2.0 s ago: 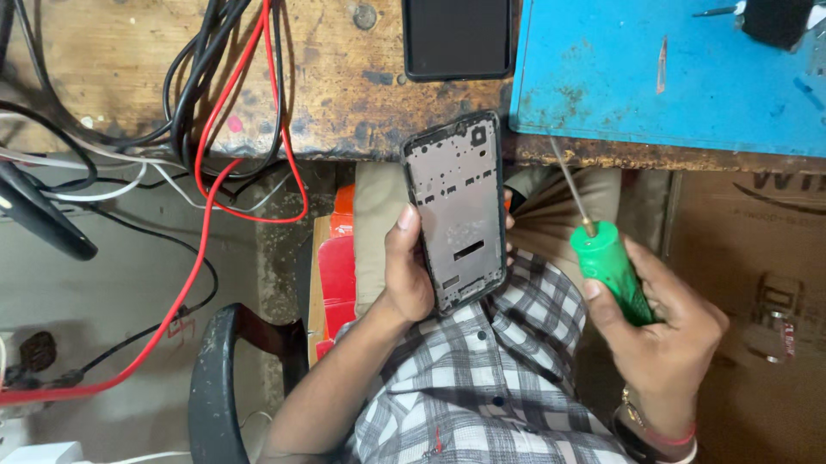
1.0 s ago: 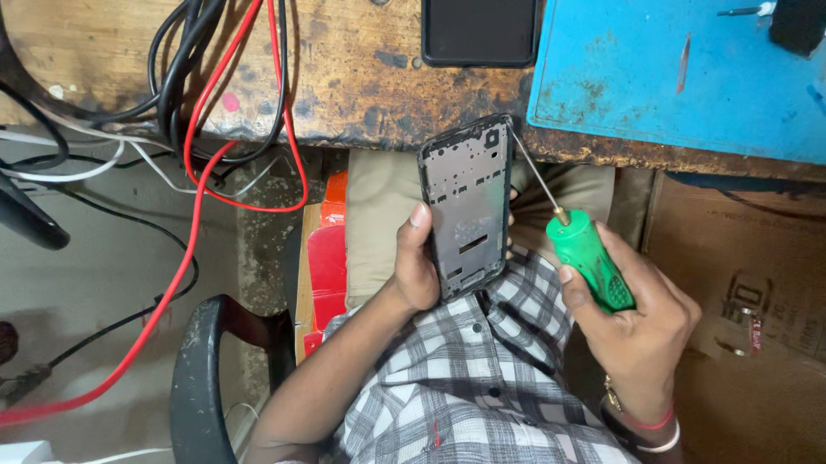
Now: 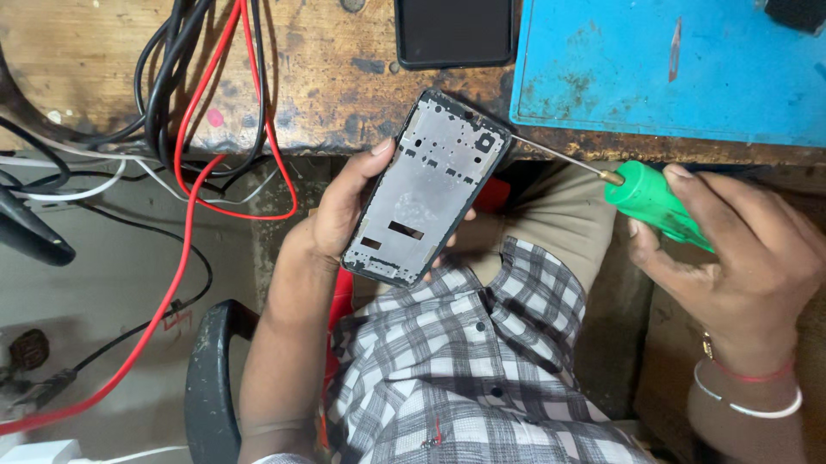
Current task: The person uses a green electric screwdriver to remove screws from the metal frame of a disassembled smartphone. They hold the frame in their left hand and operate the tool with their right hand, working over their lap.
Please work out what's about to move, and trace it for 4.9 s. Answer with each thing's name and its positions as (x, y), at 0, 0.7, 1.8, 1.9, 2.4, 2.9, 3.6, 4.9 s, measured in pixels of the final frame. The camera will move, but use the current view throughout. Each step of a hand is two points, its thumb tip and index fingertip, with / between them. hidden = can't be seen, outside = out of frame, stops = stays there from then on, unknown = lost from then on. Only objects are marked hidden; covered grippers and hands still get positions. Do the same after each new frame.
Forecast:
green electric screwdriver: (648, 198) (648, 198) (662, 222) (644, 232) (648, 218) (642, 214) (637, 211) (621, 212)
left hand: (377, 139)/(464, 170) (383, 151)/(457, 173) stops
right hand: (641, 216)/(677, 177) (640, 220)/(677, 172) (653, 238)/(693, 199) (642, 243)/(674, 205) (638, 233)/(671, 194) (634, 227)/(669, 190) (626, 223)/(660, 181) (610, 227)/(643, 180)

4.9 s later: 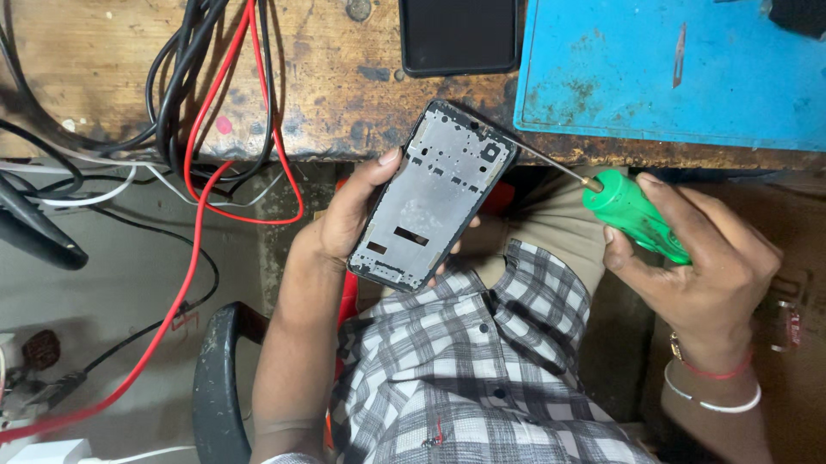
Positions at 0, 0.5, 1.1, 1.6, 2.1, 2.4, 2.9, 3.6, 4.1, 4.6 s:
green electric screwdriver: (626, 210) (620, 212) (621, 212) (626, 215) (636, 222) (658, 211) (637, 220) (628, 213) (636, 207) (633, 233)
left hand: (387, 148)/(466, 176) (387, 154)/(458, 186) (388, 147)/(469, 179) (387, 149)/(465, 175) (386, 146)/(464, 173) (391, 148)/(462, 169) (386, 149)/(464, 178) (388, 152)/(466, 178) (390, 152)/(465, 177) (391, 155)/(453, 187)
right hand: (614, 225)/(648, 177) (607, 224)/(643, 177) (610, 226)/(648, 183) (615, 228)/(652, 187) (623, 237)/(664, 198) (639, 222)/(684, 185) (625, 236)/(661, 192) (618, 227)/(654, 185) (621, 226)/(662, 177) (627, 246)/(658, 202)

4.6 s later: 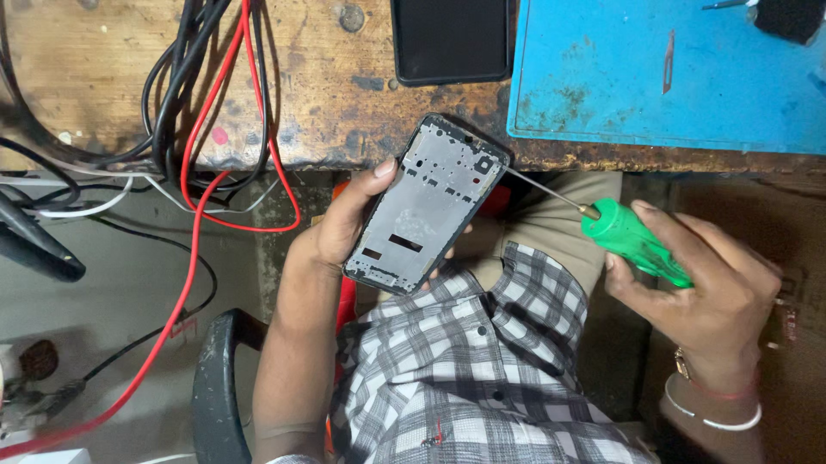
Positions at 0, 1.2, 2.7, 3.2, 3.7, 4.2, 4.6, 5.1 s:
smartphone metal frame: (426, 204) (427, 207) (381, 242) (340, 233) (339, 229) (344, 231) (360, 250) (367, 257)
green electric screwdriver: (625, 236) (692, 194) (570, 232) (558, 280) (557, 276) (565, 267) (561, 267) (570, 259)
left hand: (385, 163)/(448, 193) (387, 165)/(458, 181) (359, 292)/(412, 116) (334, 295)/(363, 122) (331, 291)/(363, 117) (336, 293)/(369, 131) (438, 264)/(377, 170) (463, 264)/(378, 188)
right hand: (619, 249)/(648, 205) (660, 215)/(709, 175) (534, 253)/(539, 220) (550, 304)/(574, 255) (547, 296)/(570, 248) (553, 286)/(577, 239) (551, 289)/(577, 241) (560, 281)/(588, 231)

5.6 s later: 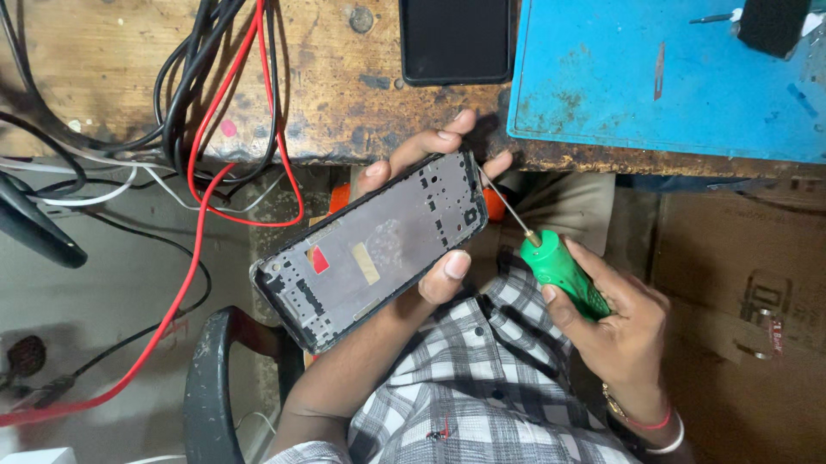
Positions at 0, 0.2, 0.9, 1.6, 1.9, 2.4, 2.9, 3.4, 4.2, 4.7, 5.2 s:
smartphone metal frame: (373, 246) (369, 251) (378, 252) (384, 266) (383, 266) (384, 267) (383, 267) (378, 266) (377, 263) (376, 263) (354, 261)
green electric screwdriver: (556, 267) (559, 266) (550, 270) (543, 267) (544, 267) (546, 271) (541, 275) (543, 274) (538, 270) (537, 268) (545, 275)
left hand: (463, 261)/(386, 183) (463, 257)/(378, 178) (484, 242)/(376, 180) (500, 252)/(383, 203) (500, 249)/(384, 205) (501, 253)/(386, 206) (499, 248)/(387, 201) (496, 248)/(384, 201) (494, 246)/(382, 201) (491, 251)/(384, 201) (472, 258)/(368, 192)
right hand: (549, 288)/(575, 241) (551, 287)/(576, 240) (542, 291)/(562, 243) (536, 289)/(556, 243) (537, 289)/(558, 244) (539, 292)/(561, 248) (536, 297)/(556, 253) (538, 296)/(559, 249) (534, 296)/(555, 247) (532, 293)/(553, 245) (541, 300)/(561, 251)

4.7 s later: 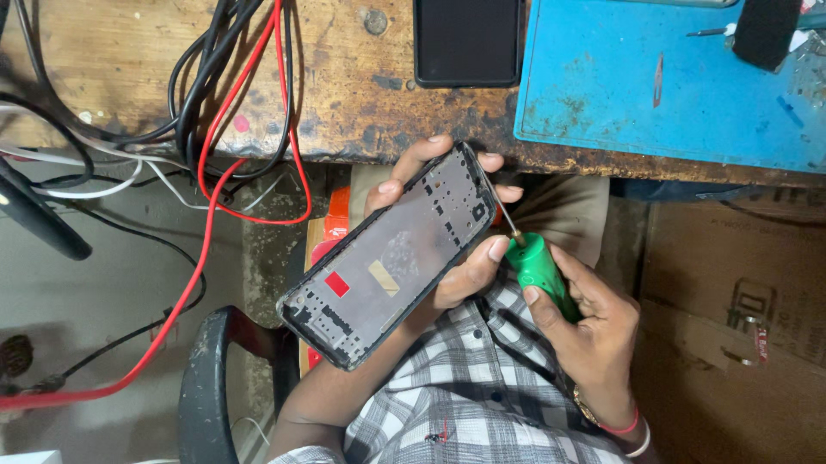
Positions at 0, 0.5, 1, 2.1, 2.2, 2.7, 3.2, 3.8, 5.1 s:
smartphone metal frame: (388, 254) (368, 250) (343, 162) (345, 140) (345, 140) (345, 141) (346, 141) (354, 142) (372, 149)
green electric screwdriver: (537, 268) (545, 275) (557, 279) stops
left hand: (498, 246)/(402, 191) (481, 252)/(387, 182) (337, 220)/(426, 120) (296, 197)/(412, 108) (296, 196)/(413, 112) (300, 195)/(400, 106) (300, 194)/(410, 110) (307, 191)/(439, 117) (318, 190)/(434, 123)
right hand: (532, 292)/(553, 246) (541, 300)/(561, 252) stops

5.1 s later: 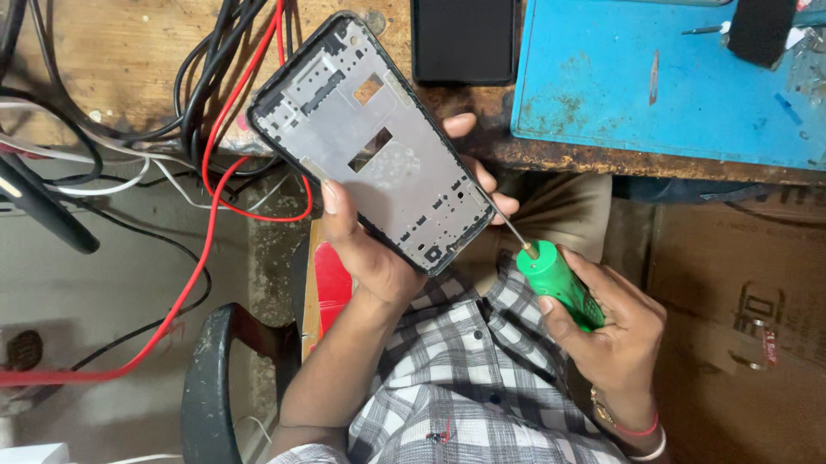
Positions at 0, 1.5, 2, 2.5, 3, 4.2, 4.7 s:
smartphone metal frame: (372, 147) (338, 141) (327, 142) (316, 148) (319, 153) (392, 157) (402, 163)
green electric screwdriver: (552, 277) (557, 286) (556, 288) (553, 298) (562, 290) (569, 282) (565, 276)
left hand: (318, 187)/(433, 121) (278, 189)/(412, 124) (255, 189)/(388, 110) (265, 222)/(418, 120) (241, 209)/(391, 106) (303, 220)/(450, 147) (315, 206)/(458, 155)
right hand: (544, 296)/(567, 249) (547, 304)/(570, 256) (548, 307)/(569, 261) (545, 317)/(562, 269) (554, 308)/(577, 261) (557, 300)/(585, 253) (553, 296)/(581, 248)

